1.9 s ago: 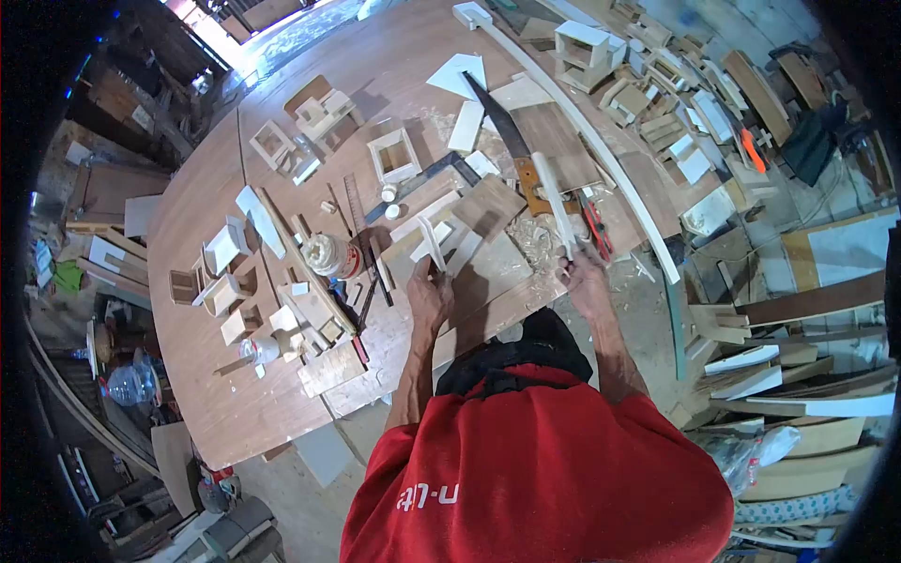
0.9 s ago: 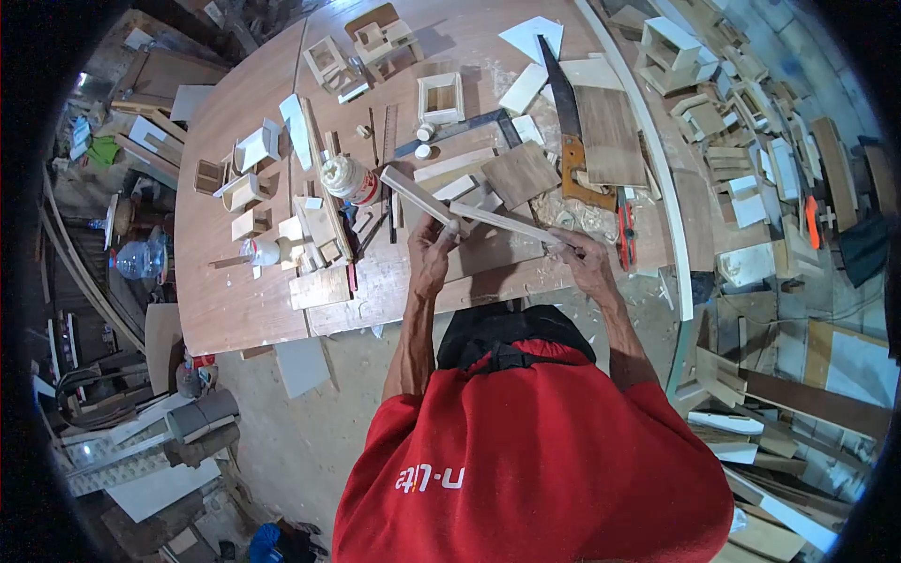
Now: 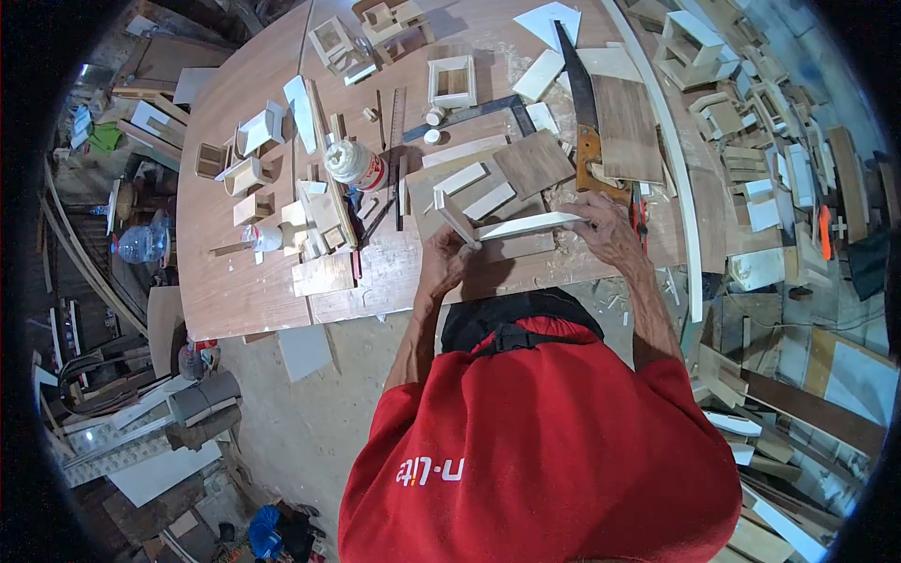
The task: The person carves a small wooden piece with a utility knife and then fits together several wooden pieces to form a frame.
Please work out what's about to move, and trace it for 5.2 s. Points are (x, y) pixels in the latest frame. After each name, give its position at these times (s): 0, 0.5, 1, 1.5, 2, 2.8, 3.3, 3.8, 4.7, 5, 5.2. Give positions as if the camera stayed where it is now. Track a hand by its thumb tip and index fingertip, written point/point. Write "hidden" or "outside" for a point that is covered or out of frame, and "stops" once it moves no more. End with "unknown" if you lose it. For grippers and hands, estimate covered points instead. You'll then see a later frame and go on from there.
flat wooden slat: (455, 218) (450, 231) (453, 240) stops
right hand: (574, 229)/(564, 208) (568, 237)/(559, 217) (569, 239)/(559, 221) (570, 241)/(559, 222) (567, 240)/(561, 222) (570, 240)/(562, 227) (572, 238)/(563, 226) (566, 237)/(561, 224) (566, 239)/(554, 220) stops

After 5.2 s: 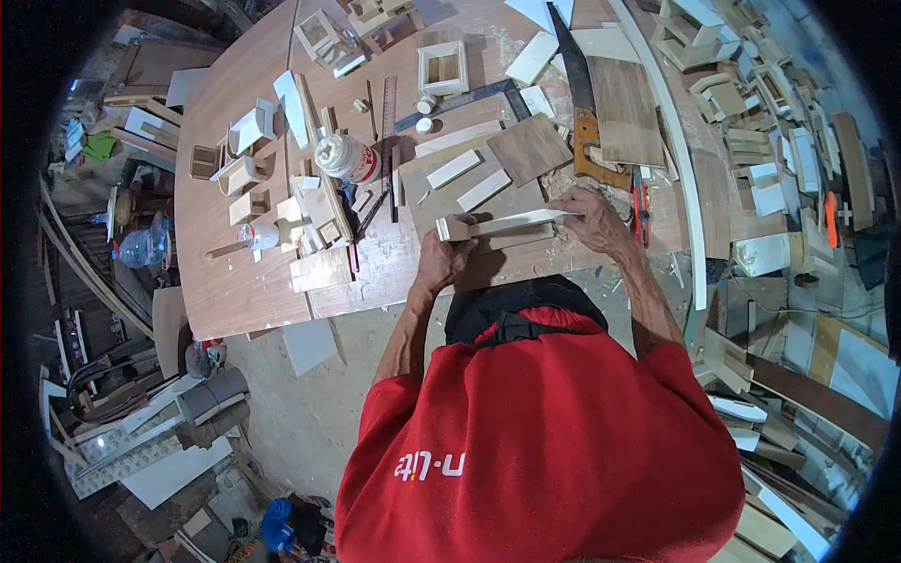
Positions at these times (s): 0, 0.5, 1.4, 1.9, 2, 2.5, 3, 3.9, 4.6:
right hand: (566, 221)/(550, 206) (562, 222)/(550, 205) (561, 220)/(553, 204) (564, 219)/(555, 203) (565, 214)/(557, 199) (557, 213)/(546, 201) (556, 212)/(544, 202) (524, 217)/(516, 200) (529, 215)/(515, 198)

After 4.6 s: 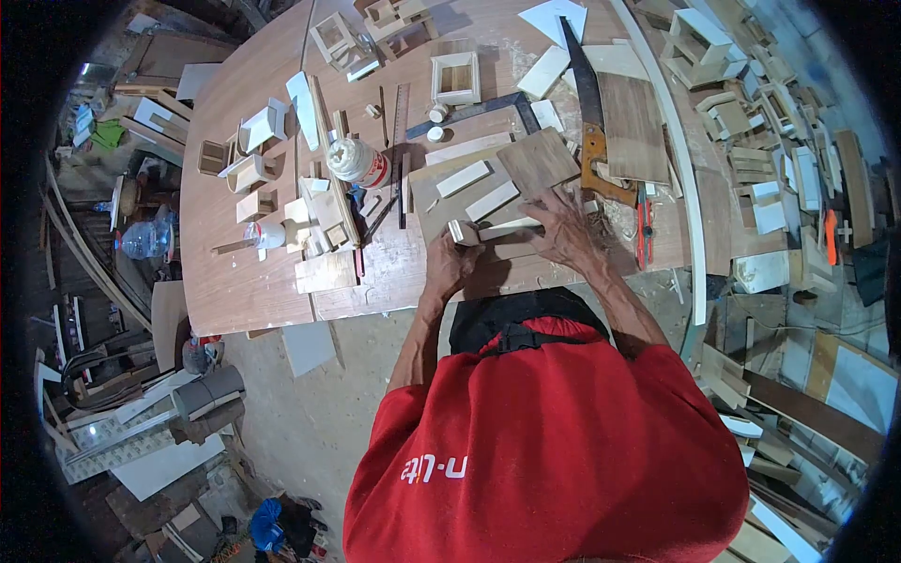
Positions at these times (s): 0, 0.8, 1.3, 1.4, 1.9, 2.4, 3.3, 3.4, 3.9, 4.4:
flat wooden slat: (469, 148) (469, 148) (469, 148) (469, 148) (469, 148) (469, 148) (469, 148) (465, 148) (502, 120) (541, 188)
right hand: (536, 227)/(522, 210) (527, 212)/(509, 195) (527, 215)/(508, 204) (527, 214)/(508, 204) (479, 186)/(462, 165) (559, 229)/(552, 213) (493, 148)/(484, 135) (492, 146)/(482, 134) (527, 148)/(526, 138) (530, 197)/(537, 193)

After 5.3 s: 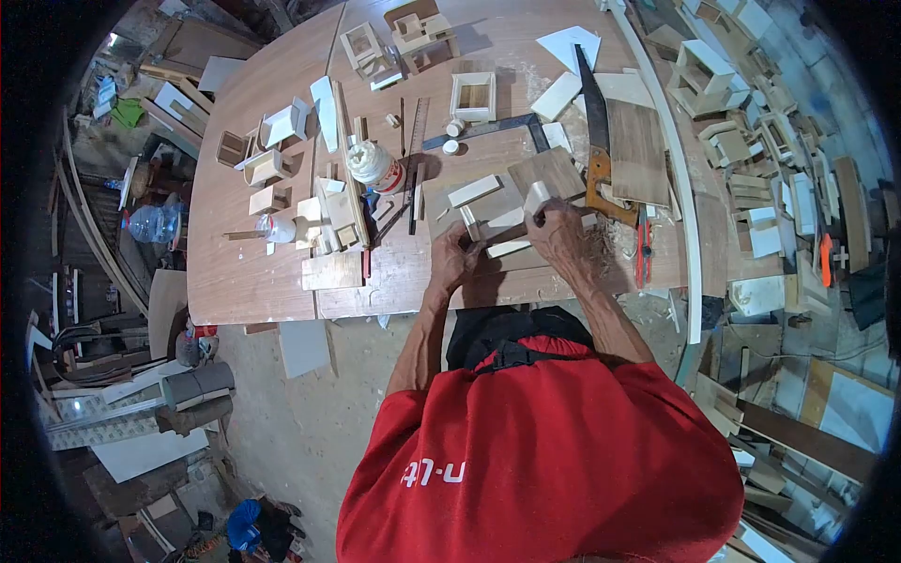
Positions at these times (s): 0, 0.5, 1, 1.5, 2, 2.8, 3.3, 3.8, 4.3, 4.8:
right hand: (529, 213)/(539, 213) (527, 214)/(537, 217) (529, 225)/(533, 207) (520, 220)/(525, 201) (523, 219)/(527, 203) (525, 219)/(528, 204) (530, 219)/(528, 200) (526, 221)/(525, 202) (528, 217)/(521, 200) (528, 219)/(526, 207)

